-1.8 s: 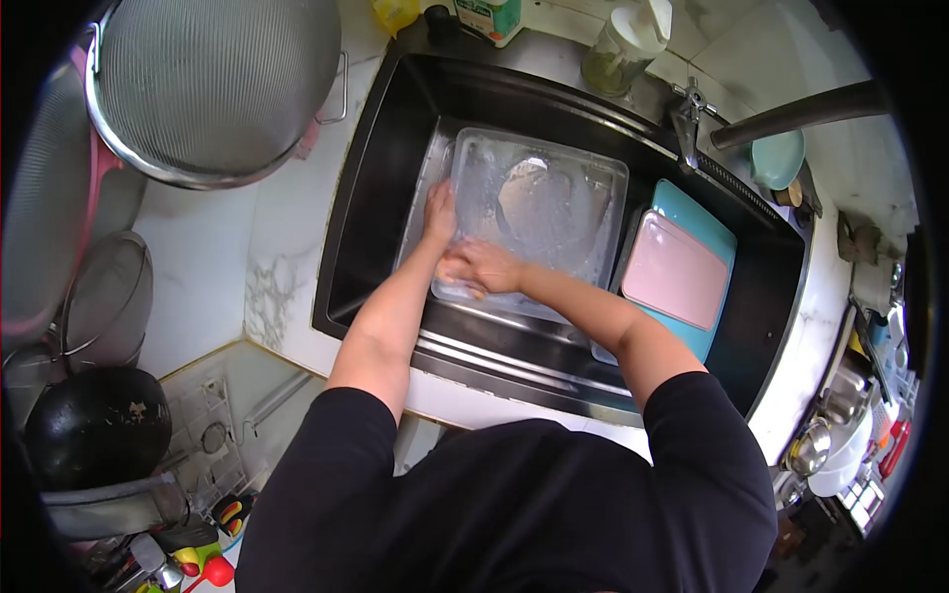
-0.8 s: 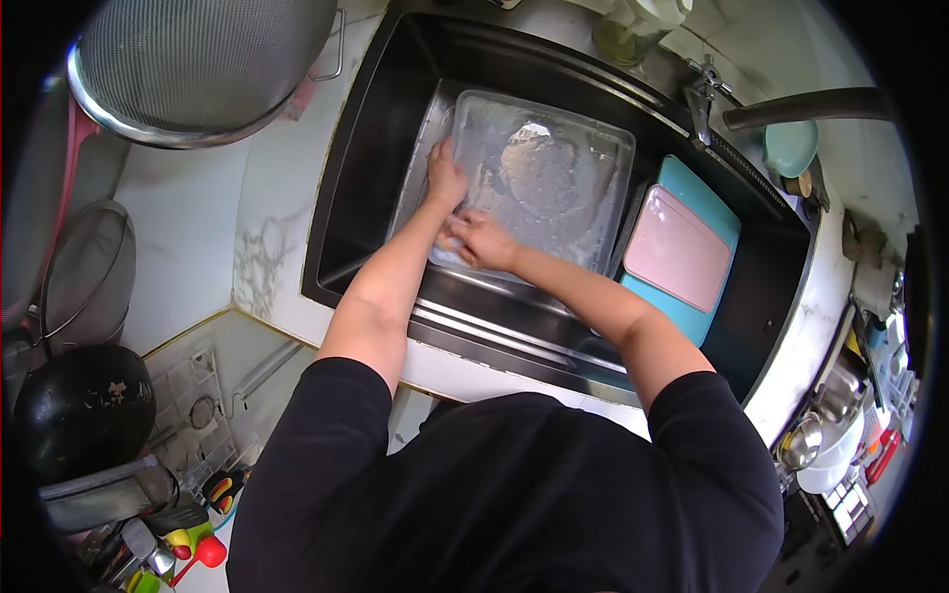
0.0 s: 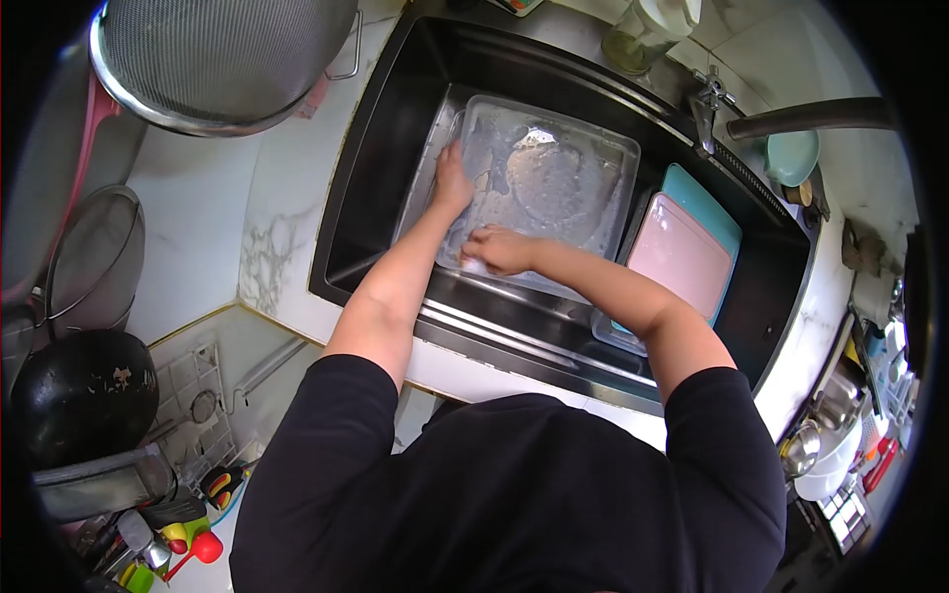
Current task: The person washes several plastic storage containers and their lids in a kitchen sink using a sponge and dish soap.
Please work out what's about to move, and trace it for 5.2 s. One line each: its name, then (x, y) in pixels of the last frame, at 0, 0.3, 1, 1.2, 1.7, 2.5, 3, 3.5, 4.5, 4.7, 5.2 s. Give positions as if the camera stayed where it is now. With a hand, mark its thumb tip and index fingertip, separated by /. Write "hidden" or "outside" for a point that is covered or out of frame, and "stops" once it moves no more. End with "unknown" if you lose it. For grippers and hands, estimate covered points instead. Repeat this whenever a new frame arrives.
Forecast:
large clear plastic container: (541, 196) (541, 195) (541, 196) (541, 195) (540, 200) (508, 188) stops
orange and yellow sponge: (473, 258) (463, 241) (456, 266) (521, 277) (478, 272) (512, 279) (565, 272) (571, 261) (623, 157) (610, 142) (607, 187)
left hand: (461, 173)/(459, 139) (461, 175)/(458, 141) (465, 177)/(459, 140) (466, 179)/(459, 140) (468, 178)/(459, 141) (505, 249)/(525, 181) (496, 238)/(525, 177) (496, 238)/(527, 176) (493, 244)/(525, 176) stops
right hand: (485, 265)/(465, 258) (466, 247)/(452, 241) (463, 279)/(456, 260) (533, 297)/(522, 278) (490, 291)/(491, 277) (520, 298)/(517, 281) (531, 293)/(531, 288) (543, 287)/(545, 286) (589, 165)/(591, 164) (587, 169)/(591, 168) (572, 188)/(573, 184)

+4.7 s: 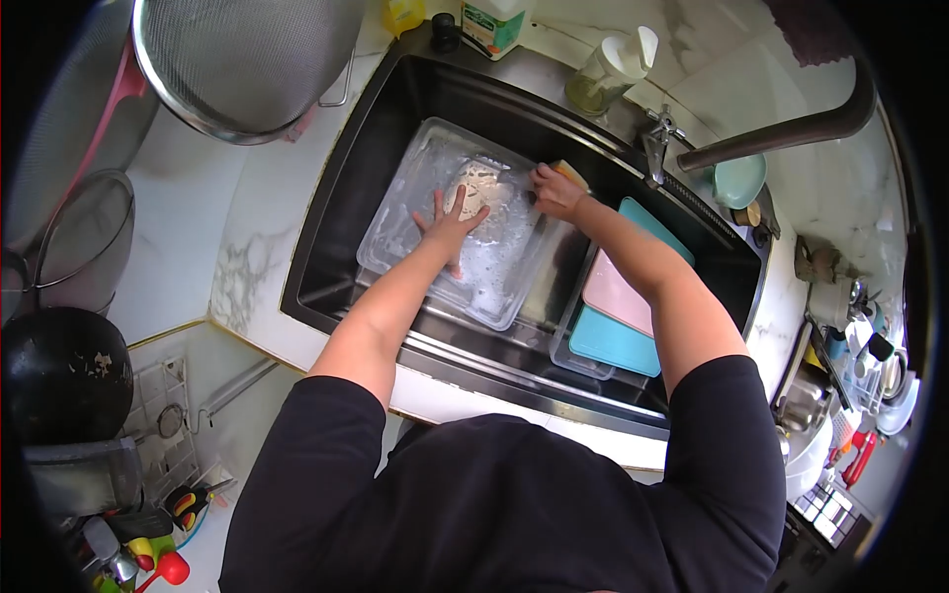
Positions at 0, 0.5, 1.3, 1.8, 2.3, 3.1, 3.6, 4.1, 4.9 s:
large clear plastic container: (458, 221) (465, 221) (472, 225) (472, 235) (506, 217) (493, 232) (497, 221) (493, 229) (492, 264)
orange and yellow sponge: (568, 178) (565, 220) (531, 188) (420, 266) (543, 183) (554, 134) (510, 217) (458, 308) (557, 220)
left hand: (455, 275)/(488, 211) (455, 275)/(484, 207) (424, 194)/(425, 161) (397, 189)/(396, 183) (429, 193)/(440, 151) (444, 197)/(480, 143) (457, 219)/(488, 156) (464, 214)/(483, 140) (501, 221)/(512, 173)
right hand: (546, 204)/(550, 202) (531, 221)/(532, 217) (514, 222)/(515, 185) (427, 285)/(409, 267) (531, 193)/(552, 177) (534, 162)/(524, 140) (506, 238)/(502, 222) (452, 307)/(449, 302) (575, 191)/(561, 184)

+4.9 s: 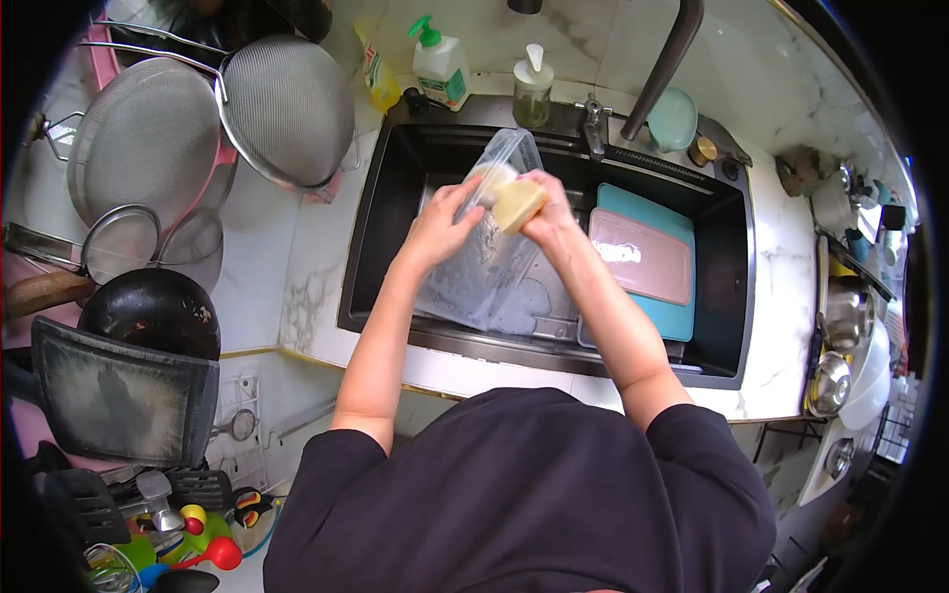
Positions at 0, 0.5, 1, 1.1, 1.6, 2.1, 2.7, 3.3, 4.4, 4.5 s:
large clear plastic container: (477, 245) (495, 247) (506, 247) (510, 244) (506, 237) (523, 229) (495, 213) (482, 221) (488, 236) (488, 221)
orange and yellow sponge: (516, 202) (529, 167) (559, 174) (582, 171) (489, 162) (477, 182) (569, 149) (561, 161) (503, 165) (541, 170)
left hand: (473, 211)/(473, 179) (463, 224)/(462, 172) (468, 232)/(480, 185) (468, 234)/(484, 187) (450, 207)/(459, 163) (422, 219)/(418, 184) (405, 232)/(394, 189) (388, 222)/(386, 204) (463, 201)/(460, 173) (421, 211)/(421, 192)
right hand: (521, 177)/(510, 176) (538, 203)/(521, 175) (567, 185)/(559, 168) (573, 184)/(574, 169) (506, 186)/(504, 160) (482, 203)/(479, 179) (571, 170)/(569, 141) (564, 179)/(561, 161) (526, 194)/(518, 161) (556, 190)/(552, 166)

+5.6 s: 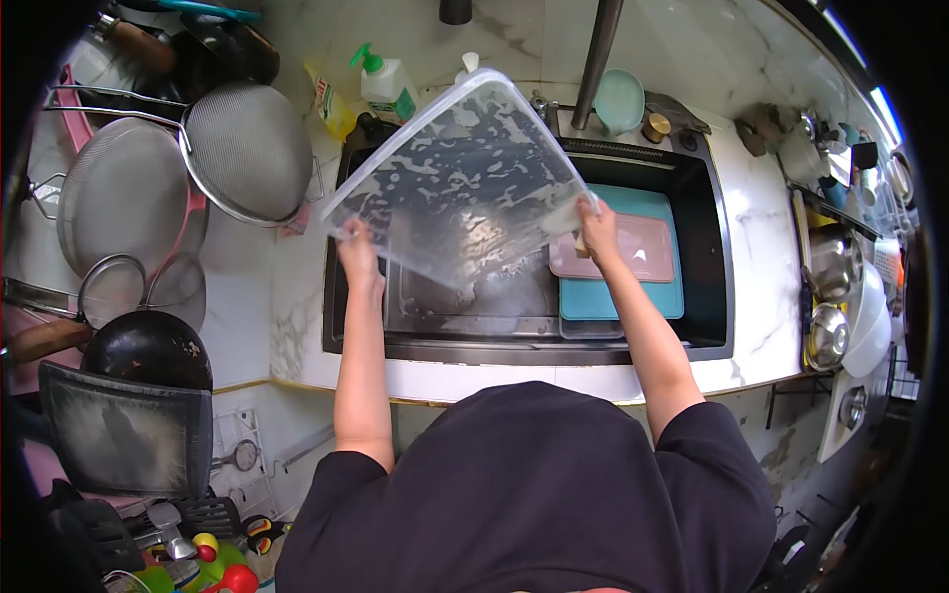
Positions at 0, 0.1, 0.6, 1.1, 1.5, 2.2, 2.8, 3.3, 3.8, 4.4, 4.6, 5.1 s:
large clear plastic container: (463, 181) (475, 190) (473, 254) (469, 253) (471, 250) (484, 230) (465, 248) (476, 253) stops
orange and yellow sponge: (580, 237) (596, 221) (572, 245) (390, 251) (427, 206) (454, 234) (572, 273) (626, 270) (589, 213) (553, 199) (543, 203) (631, 211)
pink rectangular lid: (615, 246) (615, 246) (615, 246) (615, 246) (615, 246) (615, 246) (615, 246) (616, 244) (622, 236) (611, 239) (609, 242) (588, 248)
left hand: (347, 219)/(357, 221) (360, 222)/(384, 226) (385, 246)/(407, 244) (387, 246)/(409, 246) (394, 240)/(410, 252) (420, 213)/(431, 232) (521, 269)/(511, 244) (561, 237)/(544, 225) (573, 235)/(573, 209) (542, 242)/(554, 219) (537, 229)/(543, 219) (499, 225)/(504, 220)
right hand: (574, 204)/(572, 201) (589, 206)/(592, 196) (572, 281)/(563, 243) (408, 251)/(397, 239) (406, 200)/(405, 194) (461, 255)/(459, 227) (581, 248)/(570, 249) (641, 250)/(627, 246) (584, 228)/(594, 197) (541, 203)/(550, 196) (531, 206)/(544, 204) (635, 184)/(627, 188)

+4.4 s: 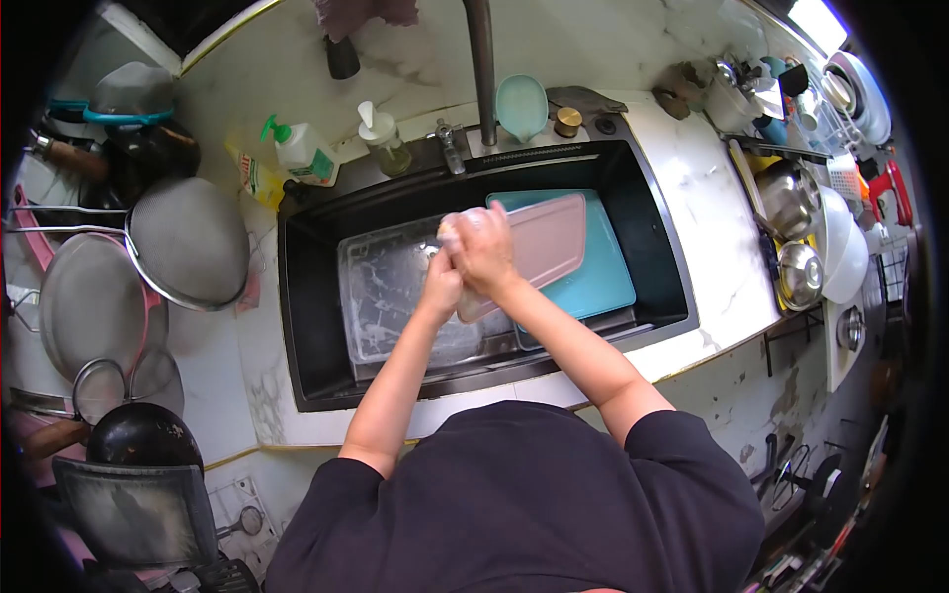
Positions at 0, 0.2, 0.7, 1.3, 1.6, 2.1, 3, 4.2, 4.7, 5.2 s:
orange and yellow sponge: (463, 227) (452, 233) (550, 214) (554, 206) (538, 154) (482, 163) (433, 204) (524, 149) (452, 276) (550, 183)
pink rectangular lid: (522, 252) (513, 257) (480, 273) (474, 270) (497, 250) (482, 271) (489, 266) (465, 258) (467, 219) (464, 237)
left hand: (467, 269)/(474, 243) (456, 259)/(460, 247) (413, 266)/(419, 260) (395, 281)/(406, 276) (434, 283)/(435, 272) (446, 239)/(452, 226) (415, 255)/(420, 245) (402, 283)/(406, 280) (414, 252)/(421, 253) (404, 262)/(404, 258)
right hand: (451, 234)/(460, 223) (441, 239)/(454, 234) (546, 187)/(541, 193) (558, 170)/(553, 177) (527, 147)/(533, 148) (474, 161)/(472, 160) (425, 193)/(432, 192) (512, 132)/(525, 147) (444, 294)/(441, 260) (528, 175)/(530, 163)

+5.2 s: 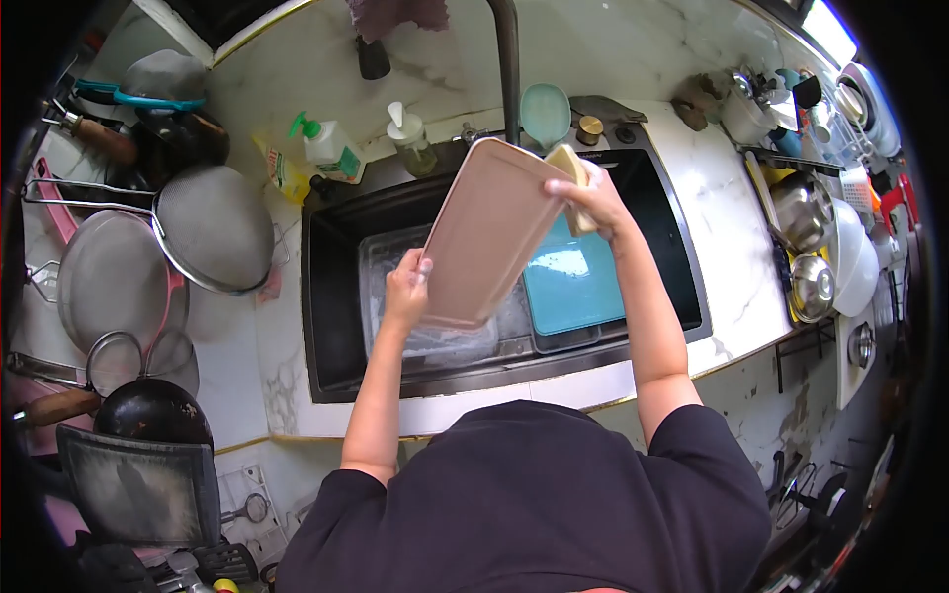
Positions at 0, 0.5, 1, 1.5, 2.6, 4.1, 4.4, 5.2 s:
orange and yellow sponge: (572, 187) (440, 320) (426, 278) (544, 192) (496, 241) (523, 263) (526, 257) (493, 183)
pink rectangular lid: (489, 233) (466, 256) (489, 255) (483, 265) (416, 212) (436, 277) (446, 279) (438, 278)
large teal lid: (575, 267) (575, 267) (575, 267) (575, 267) (575, 267) (577, 258) (568, 257) (567, 246)
left hand: (429, 257)/(429, 254) (410, 269)/(429, 258) (444, 306)/(454, 265) (440, 320)/(447, 270) (357, 198)/(364, 194) (385, 284)/(389, 279) (435, 272)/(437, 276) (488, 235)/(488, 231)
right hand: (552, 178)/(553, 167) (445, 337)/(432, 301) (428, 285)/(430, 256) (536, 183)/(540, 183) (482, 252)/(495, 217) (526, 283)/(532, 242) (525, 278)/(534, 238) (489, 191)/(506, 166)

